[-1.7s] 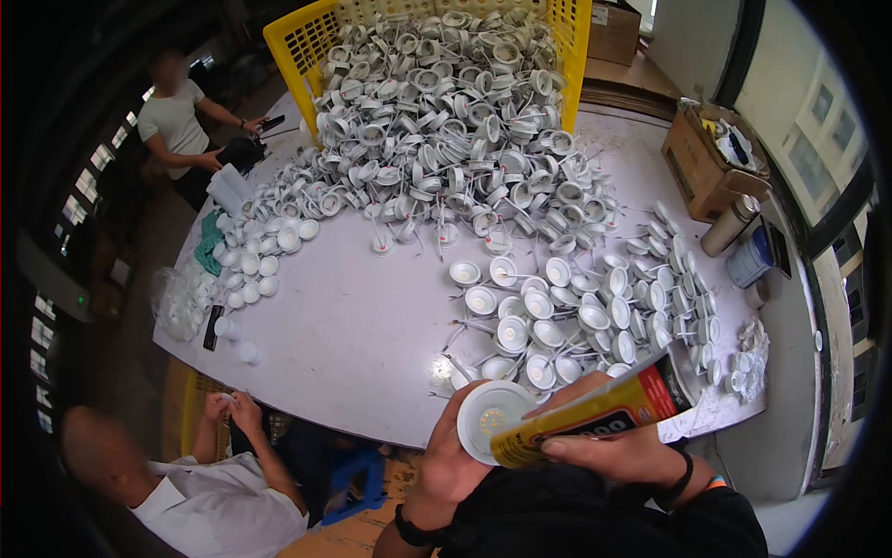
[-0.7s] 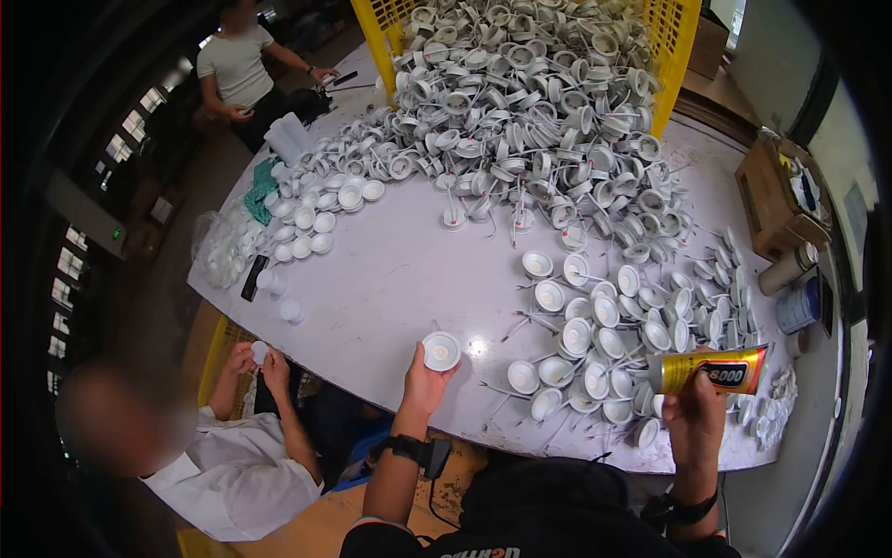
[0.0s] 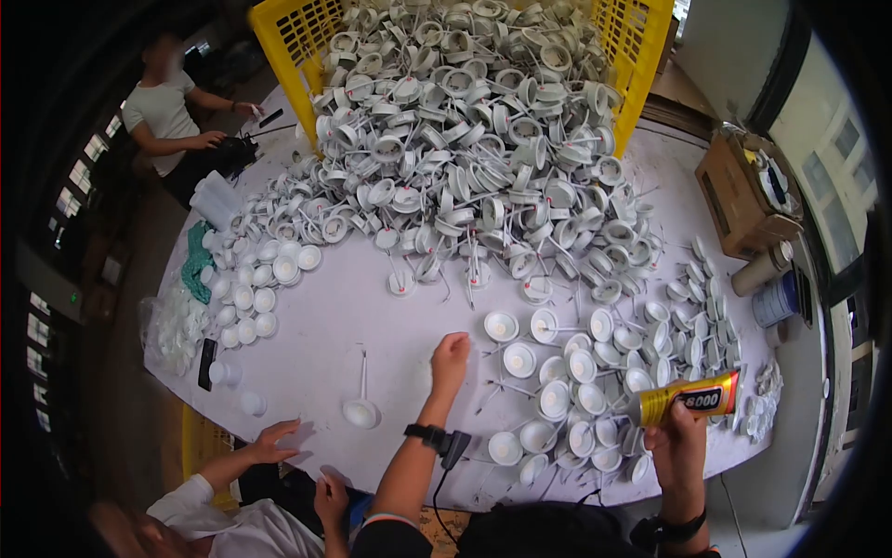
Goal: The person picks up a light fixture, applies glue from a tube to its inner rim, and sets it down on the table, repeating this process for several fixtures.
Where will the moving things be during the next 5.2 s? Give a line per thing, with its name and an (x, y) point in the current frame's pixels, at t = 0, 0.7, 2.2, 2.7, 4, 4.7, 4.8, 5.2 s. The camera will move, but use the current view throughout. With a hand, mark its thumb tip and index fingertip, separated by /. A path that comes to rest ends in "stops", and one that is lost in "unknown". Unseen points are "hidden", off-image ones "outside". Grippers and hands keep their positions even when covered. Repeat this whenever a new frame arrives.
yellow glue tube: (689, 400) (697, 389) (778, 465) (772, 486) (762, 516) (751, 480) (751, 474) (748, 472)
round white light fixture: (500, 325) (501, 327) (694, 498) (701, 510) (688, 526) (598, 507) (520, 483) (390, 416)
left hand: (467, 342)/(465, 339) (492, 324)/(486, 318) (661, 489)/(680, 466) (669, 504)/(686, 475) (656, 527)/(664, 485) (550, 500)/(577, 465) (474, 476)/(505, 449) (368, 415)/(381, 406)
right hand: (681, 404)/(674, 387) (682, 396)/(673, 382) (767, 475)/(763, 459) (744, 502)/(755, 477) (733, 538)/(743, 519) (729, 494)/(732, 471) (736, 485)/(736, 461) (741, 476)/(740, 456)

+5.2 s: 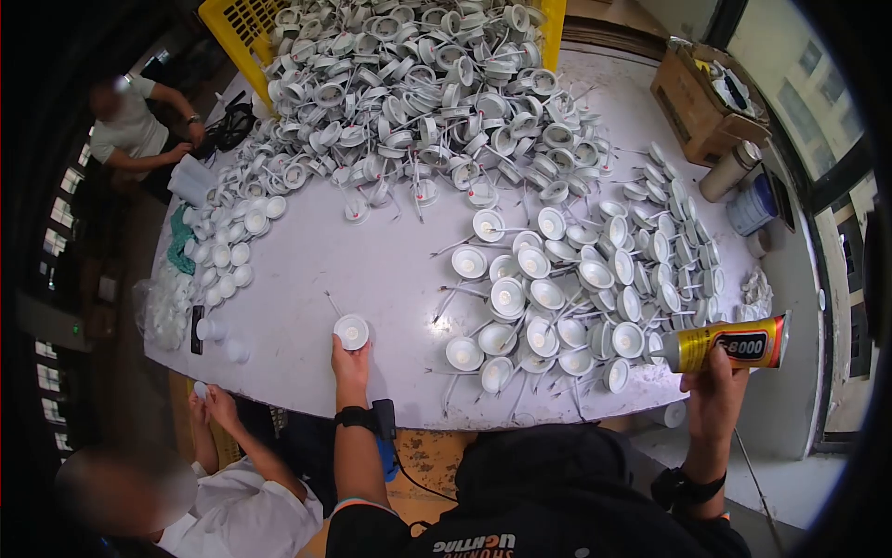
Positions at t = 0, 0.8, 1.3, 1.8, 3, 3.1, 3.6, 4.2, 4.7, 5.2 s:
yellow glue tube: (728, 346) (722, 304) (738, 327) (738, 359) (724, 407) (722, 408) (721, 405) (712, 408) (720, 359) (763, 372)
round white light fixture: (351, 332) (322, 352) (322, 352) (322, 352) hidden hidden hidden hidden hidden hidden
round white light fixture: (463, 353) (464, 358) (460, 357) (421, 405) (627, 442) (628, 446) (625, 442) (625, 426) (548, 409) (363, 345)
left hand: (331, 334)/(345, 326) (466, 354)/(453, 336) (460, 356)/(449, 343) (420, 397)/(431, 381) (577, 429)/(610, 394) (578, 432)/(610, 394) (573, 432)/(607, 392) (556, 420)/(584, 374) (474, 393)/(512, 356) (338, 339)/(354, 331)
right hand: (717, 348)/(713, 328) (707, 307)/(703, 291) (728, 333)/(721, 310) (734, 366)/(725, 344) (683, 427)/(690, 389) (678, 429)/(687, 392) (666, 431)/(681, 395) (665, 457)/(668, 414) (682, 379)/(686, 346) (758, 370)/(753, 363)

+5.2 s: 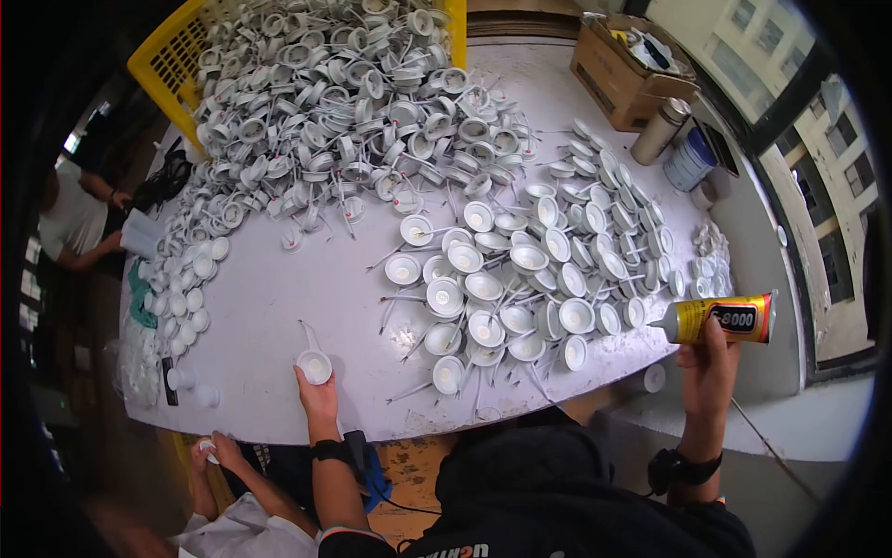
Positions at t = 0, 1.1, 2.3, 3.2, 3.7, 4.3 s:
yellow glue tube: (719, 319) (746, 224) (736, 259) (721, 287) (729, 295) (713, 296)
round white light fixture: (314, 367) (384, 339) hidden hidden hidden hidden
round white light fixture: (528, 257) (536, 253) (613, 320) (624, 345) (626, 338) (618, 329)
left hand: (293, 366)/(308, 356) (530, 261)/(530, 279) (569, 313)/(584, 292) (574, 343)/(612, 325) (583, 335)/(609, 315) (577, 334)/(594, 300)
right hand: (713, 318)/(706, 312) (742, 224)/(734, 224) (723, 271)/(709, 250) (683, 316)/(690, 265) (689, 317)/(693, 275) (686, 336)/(674, 309)

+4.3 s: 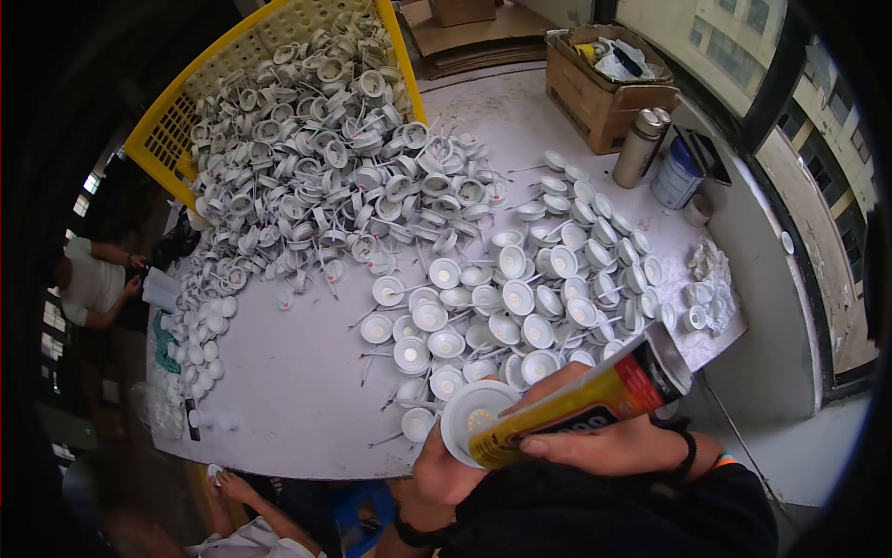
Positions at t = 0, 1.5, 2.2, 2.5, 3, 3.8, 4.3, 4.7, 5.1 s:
yellow glue tube: (583, 405) (658, 316) (680, 293) (678, 311) (612, 344) (554, 406) (544, 407) (556, 419) (575, 431)
round white light fixture: (482, 423) (313, 385) hidden hidden hidden hidden hidden hidden hidden
round white light fixture: (446, 342) (446, 342) (455, 340) (410, 351) (390, 408) (430, 446) (401, 452) stops
left hand: (435, 425)/(485, 384) (430, 359)/(426, 333) (451, 359)/(460, 331) (412, 355)/(400, 326) (364, 395)/(407, 387) (417, 431)/(471, 401) (414, 435)/(474, 402) (416, 435)/(473, 404) (406, 438)/(457, 399)
right hand: (527, 450)/(517, 420) (643, 321)/(640, 308) (669, 297)/(662, 288) (666, 314)/(660, 300) (601, 355)/(594, 330) (505, 434)/(503, 396) (494, 437)/(502, 387) (501, 439)/(493, 399) (525, 458)/(522, 423)

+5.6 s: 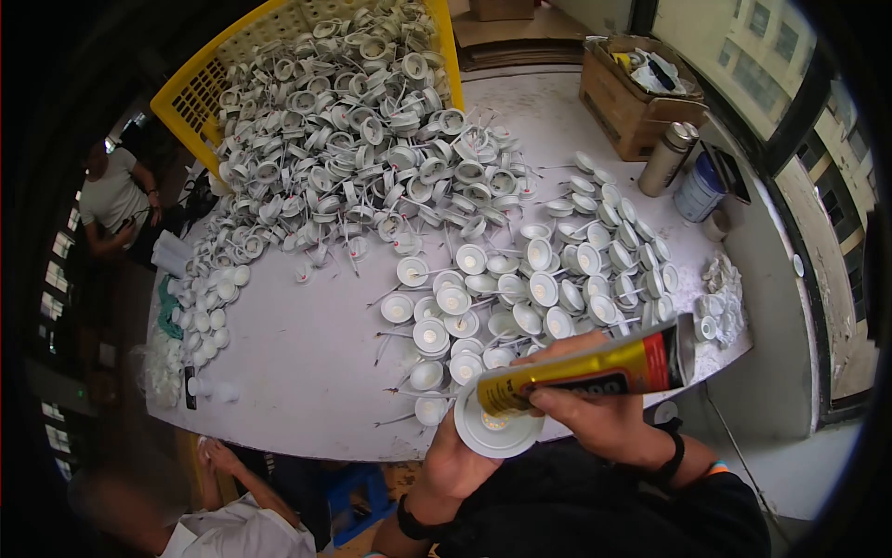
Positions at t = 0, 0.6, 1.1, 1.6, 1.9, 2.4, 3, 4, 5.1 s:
yellow glue tube: (588, 372) (652, 335) (692, 336) (725, 304) (732, 287) (707, 304) (662, 369) (650, 387) (643, 340)
round white light fixture: (498, 416) (341, 402) (321, 383) (361, 357) hidden hidden hidden hidden hidden
round white light fixture: (527, 318) (527, 318) (527, 318) (545, 288) (541, 287) (506, 360) (539, 410) (538, 414) (414, 383)
left hand: (450, 406)/(496, 373) (331, 403)/(351, 391) (326, 379)/(324, 375) (541, 286)/(532, 304) (538, 291)/(530, 304) (505, 357)/(513, 334) (493, 396)/(548, 379) (492, 402)/(545, 382) (374, 388)/(411, 363)
right hand: (532, 407)/(538, 368) (640, 340)/(636, 328) (681, 339)/(676, 332) (719, 305)/(710, 306) (727, 288)/(718, 288) (701, 310)/(685, 301) (617, 389)/(620, 353) (596, 406)/(600, 364) (607, 365)/(606, 334)

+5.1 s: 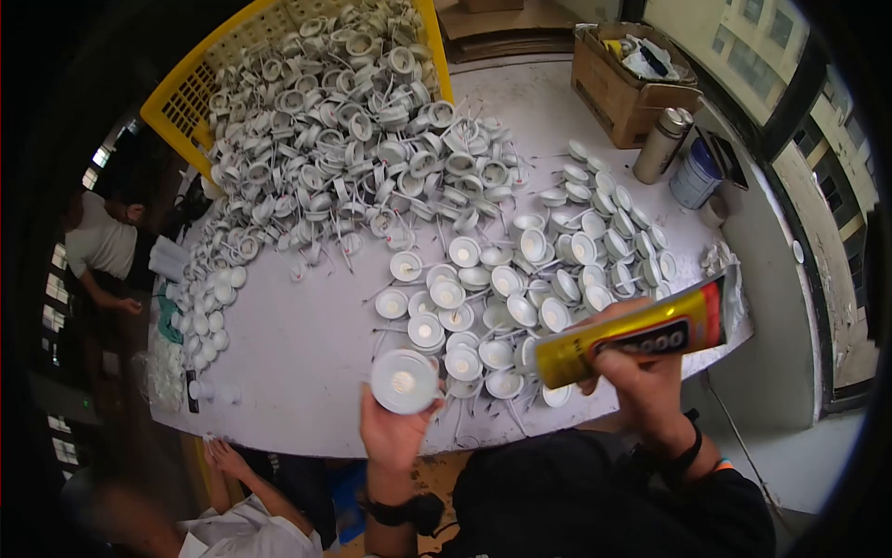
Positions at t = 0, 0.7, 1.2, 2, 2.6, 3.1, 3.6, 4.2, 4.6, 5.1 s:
yellow glue tube: (634, 335) (732, 336) (749, 280) (749, 253) (701, 302) (649, 341) (643, 342) (647, 360) (645, 364) (615, 327)
round white light fixture: (404, 381) (353, 373) (353, 373) hidden hidden hidden hidden hidden hidden hidden
round white light fixture: hidden hidden hidden (586, 254) (533, 359) (529, 393) (541, 396) (533, 396) (516, 388) (492, 394)
left hand: (365, 386)/(403, 360) (315, 394)/(327, 401) (564, 266)/(566, 274) (587, 259)/(586, 266) (499, 353)/(529, 323) (477, 384)/(535, 365) (487, 384)/(545, 368) (491, 393)/(533, 364) (478, 391)/(514, 354) (440, 393)/(481, 361)
right hand: (596, 361)/(596, 328) (720, 338)/(712, 330) (744, 280)/(733, 280) (744, 253)/(734, 252) (689, 315)/(676, 294) (597, 371)/(609, 325) (588, 372)/(606, 324) (598, 377)/(599, 337) (602, 414)/(593, 372) (573, 357)/(576, 325)

